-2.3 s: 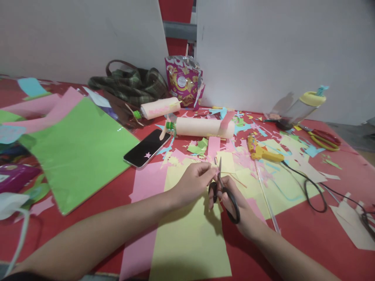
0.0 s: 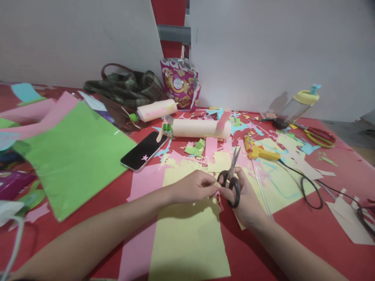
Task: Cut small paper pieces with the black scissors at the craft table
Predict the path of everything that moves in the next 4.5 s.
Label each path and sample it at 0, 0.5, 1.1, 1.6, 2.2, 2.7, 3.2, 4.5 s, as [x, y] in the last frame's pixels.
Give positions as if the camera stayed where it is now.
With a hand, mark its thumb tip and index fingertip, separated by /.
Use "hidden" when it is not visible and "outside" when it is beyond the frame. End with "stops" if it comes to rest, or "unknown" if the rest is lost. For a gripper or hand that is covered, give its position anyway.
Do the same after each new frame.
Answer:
black scissors: [230, 176] [226, 179] [234, 174] [235, 173] [226, 176] [218, 186] [217, 186] [214, 189]
small pink paper cutout: [219, 188] [218, 193] [220, 186] [220, 185] [213, 174] [208, 163] [208, 167] [205, 169]
left hand: [219, 188]/[213, 202] [214, 191]/[210, 203] [211, 178]/[209, 188] [218, 189]/[217, 195] [215, 170]/[210, 183] [208, 166]/[200, 177] [207, 170]/[201, 181] [204, 173]/[197, 182]
right hand: [219, 189]/[230, 178] [216, 192]/[228, 180] [222, 184]/[234, 177] [223, 183]/[236, 176] [218, 189]/[228, 181] [224, 202]/[220, 192] [224, 204]/[219, 194] [220, 202]/[217, 196]

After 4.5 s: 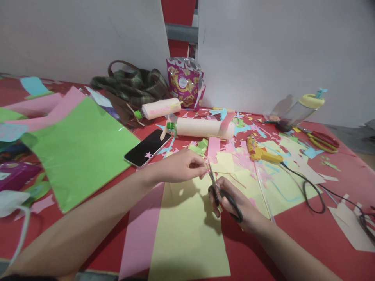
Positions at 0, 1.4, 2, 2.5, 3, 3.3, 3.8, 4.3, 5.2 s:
black scissors: [217, 188] [218, 187] [221, 185] [221, 185] [221, 184] [221, 184] [220, 184] [220, 184] [233, 175]
small pink paper cutout: [209, 168] [211, 167] [214, 169] [215, 167] [216, 167] [217, 168] [216, 168] [216, 168] [220, 188]
left hand: [208, 172]/[201, 181] [212, 170]/[203, 181] [218, 169]/[206, 183] [219, 168]/[214, 183] [219, 167]/[217, 184] [219, 167]/[216, 185] [219, 168]/[214, 185] [218, 169]/[216, 183] [219, 190]/[215, 202]
right hand: [223, 201]/[220, 195] [225, 199]/[222, 195] [231, 197]/[222, 195] [230, 195]/[223, 194] [227, 194]/[223, 192] [227, 195]/[224, 193] [223, 193]/[224, 191] [222, 193]/[224, 192] [223, 187]/[234, 179]

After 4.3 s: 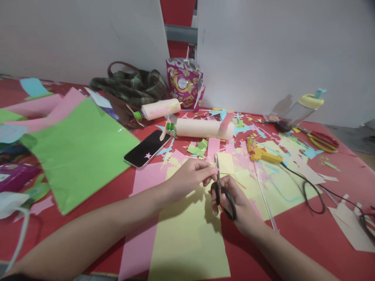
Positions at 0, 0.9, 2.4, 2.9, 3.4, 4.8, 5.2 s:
black scissors: [219, 185] [233, 176] [228, 180] [220, 185] [214, 194] stops
small pink paper cutout: [215, 169] [219, 188] [211, 191] [201, 169] [201, 170] [204, 174] [204, 175]
left hand: [218, 169]/[216, 184] [219, 191]/[215, 203] [215, 190]/[209, 202] [203, 169]/[197, 182] [201, 169]/[196, 184] [204, 177]/[200, 190] [204, 177]/[200, 190]
right hand: [221, 194]/[224, 193] [222, 188]/[233, 179] [217, 192]/[229, 183] [219, 192]/[222, 193] [218, 203]/[216, 204] [224, 204]/[218, 202] [226, 205]/[218, 204]

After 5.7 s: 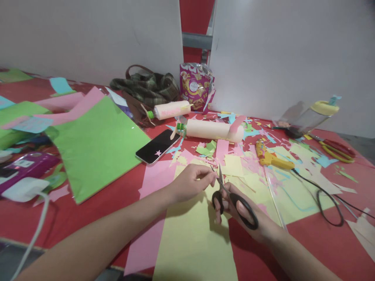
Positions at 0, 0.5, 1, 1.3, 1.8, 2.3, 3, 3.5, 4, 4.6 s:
left hand: [215, 176]/[211, 189] [215, 176]/[211, 188] [215, 176]/[207, 188] [214, 175]/[208, 188] [216, 176]/[207, 189] [215, 176]/[207, 189] [215, 177]/[209, 190] [218, 179]/[212, 193] stops
right hand: [237, 202]/[228, 203] [237, 202]/[230, 203] [234, 201]/[229, 201] [234, 201]/[229, 199] [233, 200]/[229, 198] [230, 199]/[229, 199] [227, 199]/[227, 199] [228, 201]/[228, 199] [232, 202]/[228, 201] [226, 201]/[227, 200]

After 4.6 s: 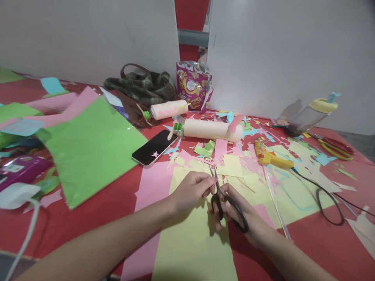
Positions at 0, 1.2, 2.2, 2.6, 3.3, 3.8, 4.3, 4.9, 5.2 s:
black scissors: [220, 195] [219, 196] [238, 183] [238, 183] [240, 180] [248, 172] [252, 168] stops
small pink paper cutout: [214, 179] [214, 178] [221, 193] [223, 193] [225, 189] [232, 180] [237, 177] [237, 178] [235, 175]
left hand: [215, 179]/[213, 196] [216, 178]/[212, 196] [220, 187]/[214, 204] [196, 169]/[191, 173] [176, 168]/[176, 170] [203, 172]/[206, 168] [226, 174]/[222, 168] [227, 167]/[225, 170] [230, 176]/[228, 173]
right hand: [224, 203]/[226, 202] [219, 202]/[224, 202] [225, 193]/[238, 186] [226, 191]/[239, 186] [227, 188]/[241, 183] [236, 178]/[251, 174] [241, 174]/[253, 171] stops

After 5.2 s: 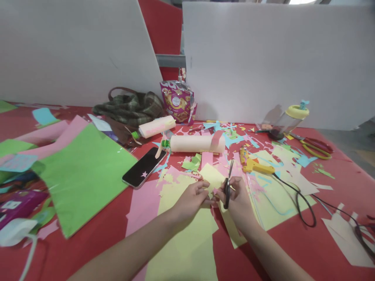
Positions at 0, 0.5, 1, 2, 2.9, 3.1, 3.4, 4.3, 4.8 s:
black scissors: [228, 184] [221, 189] [220, 190] [221, 194] [229, 185] [238, 183] [238, 182] [222, 190] [221, 191]
small pink paper cutout: [214, 191] [212, 194] [211, 196] hidden hidden hidden hidden [215, 167] [216, 168]
small yellow paper square: [212, 177] [209, 177] [209, 177] [209, 182] [213, 179] [218, 176] [212, 161] [218, 155] [220, 156]
left hand: [212, 192]/[211, 187] [212, 196]/[211, 190] [212, 197]/[212, 190] [212, 196]/[209, 198] [215, 195]/[217, 208] [216, 194]/[215, 208] [210, 174]/[208, 185] [217, 168]/[215, 178] [218, 169]/[214, 181]
right hand: [218, 191]/[230, 185] [218, 197]/[223, 189] [218, 200]/[221, 189] [214, 199]/[224, 190] [218, 196]/[232, 188] [224, 191]/[237, 187] [227, 188]/[238, 187] [223, 196]/[222, 194] [222, 195]/[222, 195]

